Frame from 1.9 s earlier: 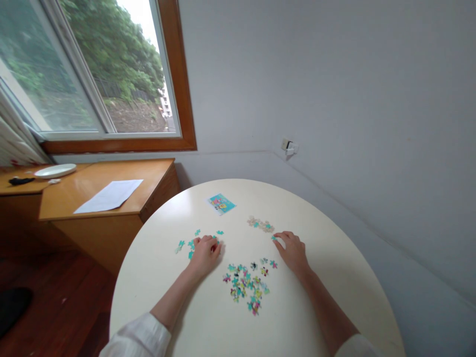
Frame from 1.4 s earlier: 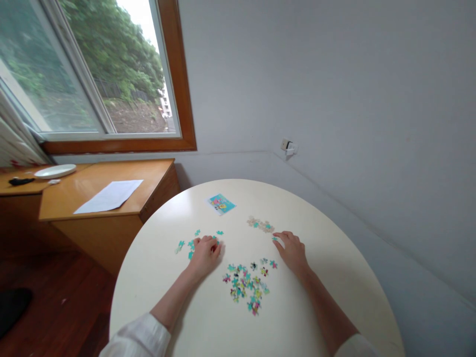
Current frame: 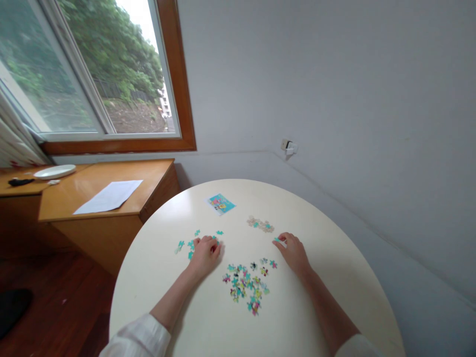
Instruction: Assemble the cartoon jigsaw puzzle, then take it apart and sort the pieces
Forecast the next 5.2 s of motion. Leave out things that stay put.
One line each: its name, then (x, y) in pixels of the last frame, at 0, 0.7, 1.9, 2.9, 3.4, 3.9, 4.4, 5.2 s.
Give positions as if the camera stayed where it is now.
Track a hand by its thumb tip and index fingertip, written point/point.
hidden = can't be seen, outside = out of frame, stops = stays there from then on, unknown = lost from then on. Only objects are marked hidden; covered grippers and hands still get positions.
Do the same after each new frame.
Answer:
teal jigsaw piece: (276, 240) (278, 239) (238, 258) hidden hidden hidden hidden hidden
left hand: (219, 245)/(215, 256) (219, 246)/(215, 255) (239, 260)/(236, 271) (213, 246)/(212, 257) (209, 248)/(207, 258) (213, 248)/(206, 258) (213, 249)/(204, 255) (206, 239)/(205, 249)
right hand: (276, 241)/(278, 241) (276, 240)/(275, 237) (242, 259)/(238, 257) (255, 248)/(251, 246) (256, 247)/(252, 245) (257, 246)/(253, 245) (267, 241)/(262, 235) (265, 234)/(268, 222)

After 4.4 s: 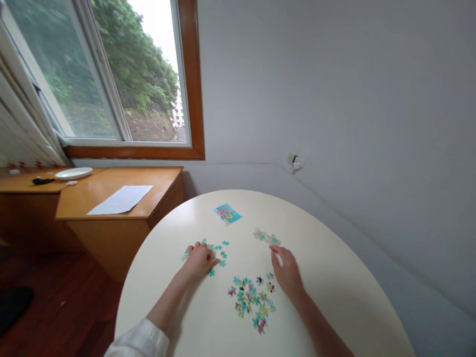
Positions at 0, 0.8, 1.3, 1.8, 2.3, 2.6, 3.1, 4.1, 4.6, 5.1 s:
left hand: (219, 259)/(209, 265) (212, 249)/(211, 258) (211, 248)/(211, 258) (212, 248)/(212, 258) (213, 247)/(212, 257) (212, 248)/(212, 257) (212, 246)/(211, 256) (210, 245)/(209, 255) (213, 249)/(212, 259) (215, 249)/(214, 260)
right hand: (273, 255)/(268, 249) (271, 248)/(274, 235) (271, 249)/(273, 238) (272, 249)/(273, 240) (272, 250)/(272, 240) (272, 250)/(273, 240) (272, 249)/(273, 241) (273, 249)/(272, 241) stops

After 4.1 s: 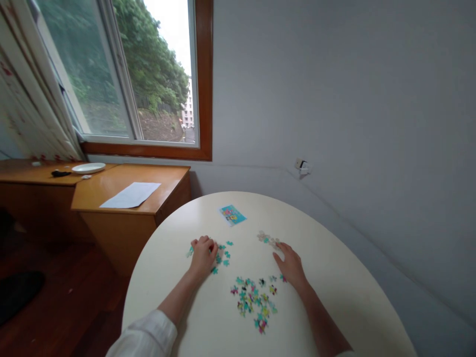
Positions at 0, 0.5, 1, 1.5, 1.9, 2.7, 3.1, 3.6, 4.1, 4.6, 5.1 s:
teal jigsaw piece with tan back: hidden (277, 248) (278, 250) (279, 252) (284, 246) (284, 249) (284, 249) (246, 256) (242, 266) (236, 264) (230, 262)
left hand: (214, 244)/(213, 254) (217, 249)/(216, 258) (219, 249)/(217, 259) (225, 254)/(224, 253) (222, 251)/(224, 243) (214, 245)/(218, 245) (214, 246)/(217, 245) (231, 247)/(240, 254) (237, 262)/(240, 261) (233, 262)/(233, 258) (230, 263)/(231, 257)
right hand: (277, 253)/(276, 245) (279, 252)/(275, 246) (279, 253)/(274, 248) (279, 251)/(275, 250) (286, 246)/(282, 245) (282, 246)/(281, 246) (284, 248)/(280, 247) (252, 256)/(241, 251) (248, 267)/(236, 260) (286, 258)/(282, 252) (283, 260)/(282, 253)

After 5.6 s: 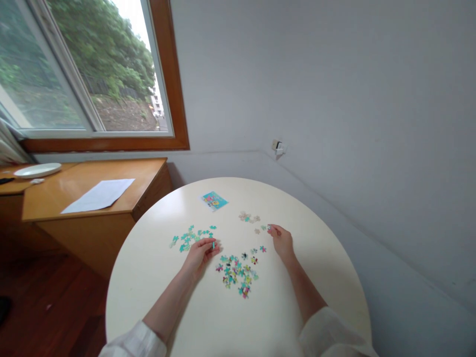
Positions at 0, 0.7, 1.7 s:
right hand: (271, 226)/(267, 227) (259, 233)/(256, 229) (250, 241)/(250, 238)

